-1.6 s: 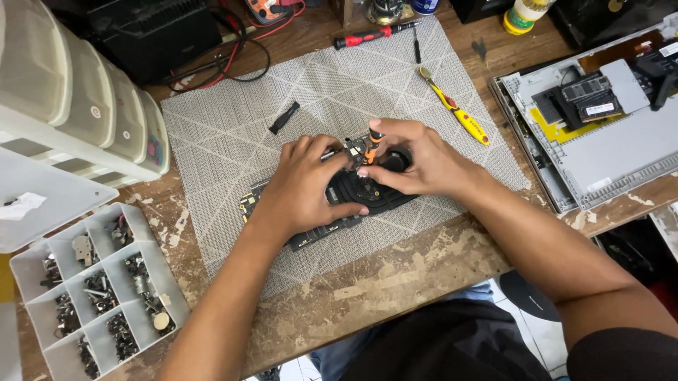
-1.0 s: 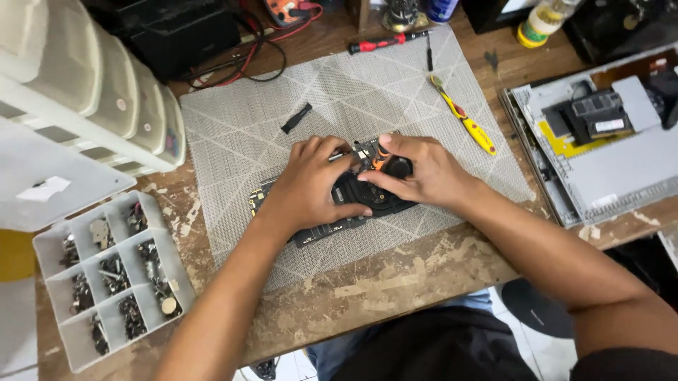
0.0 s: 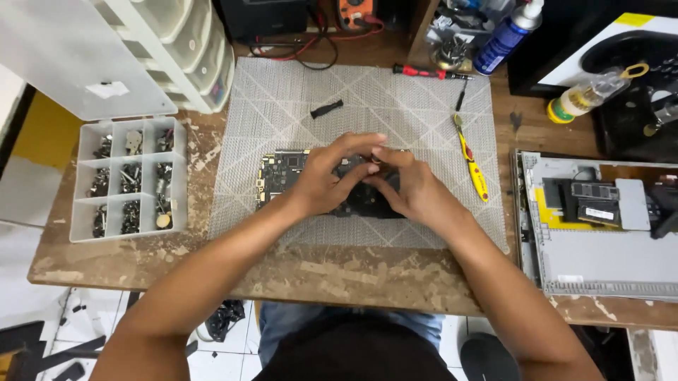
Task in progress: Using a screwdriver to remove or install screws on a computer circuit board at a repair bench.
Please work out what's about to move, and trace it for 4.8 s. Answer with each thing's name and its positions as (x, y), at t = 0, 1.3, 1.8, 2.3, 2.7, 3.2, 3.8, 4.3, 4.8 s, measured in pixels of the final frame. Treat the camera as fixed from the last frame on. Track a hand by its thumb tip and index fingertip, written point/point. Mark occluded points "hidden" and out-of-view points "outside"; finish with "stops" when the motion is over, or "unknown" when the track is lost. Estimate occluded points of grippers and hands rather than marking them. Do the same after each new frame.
orange and black screwdriver: (374, 162) (384, 168) (381, 164) (381, 163) (385, 159) (379, 158) (380, 156) stops
left hand: (376, 167)/(384, 137) (402, 183)/(397, 166) (394, 171)/(392, 158) (394, 168)/(390, 157) (387, 166)/(396, 155) (384, 165)/(396, 150) (385, 163)/(388, 151) stops
right hand: (361, 182)/(371, 149) (366, 178)/(373, 170) (371, 179)/(379, 163) (368, 178)/(372, 160) (381, 171)/(370, 167) (377, 177)/(373, 171) (383, 170)/(369, 161) (374, 176)/(376, 166) (366, 176)/(365, 164)

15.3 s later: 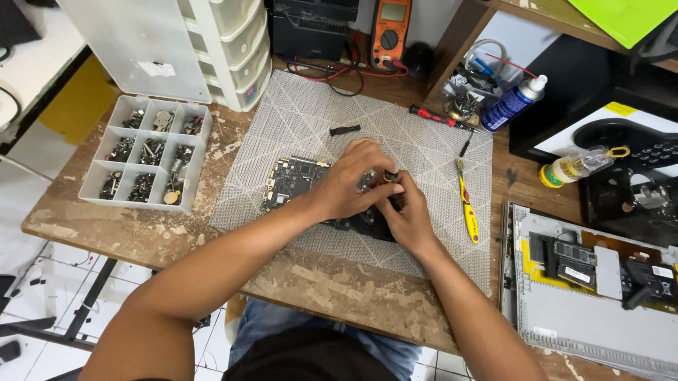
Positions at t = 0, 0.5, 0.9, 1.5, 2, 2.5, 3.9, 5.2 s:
orange and black screwdriver: (389, 178) (388, 178) (389, 176) (386, 178) (396, 179) (373, 193) (356, 200) (363, 191)
left hand: (400, 187)/(397, 171) (400, 187)/(396, 171) (397, 183)/(398, 170) (401, 187)/(395, 171) (378, 162)/(384, 154) (344, 203)/(345, 182) (362, 165)/(367, 161) (371, 201)/(367, 192)
right hand: (378, 193)/(382, 188) (372, 195)/(379, 184) (379, 191)/(371, 189) (374, 192)/(378, 184) (380, 193)/(388, 184) (364, 207)/(366, 194) (341, 210)/(354, 204) (339, 210)/(351, 216)

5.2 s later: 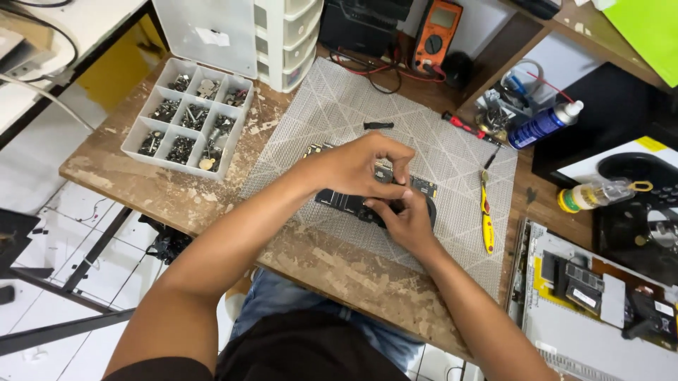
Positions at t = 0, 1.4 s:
right hand: (368, 200)/(379, 208) (368, 201)/(375, 189)

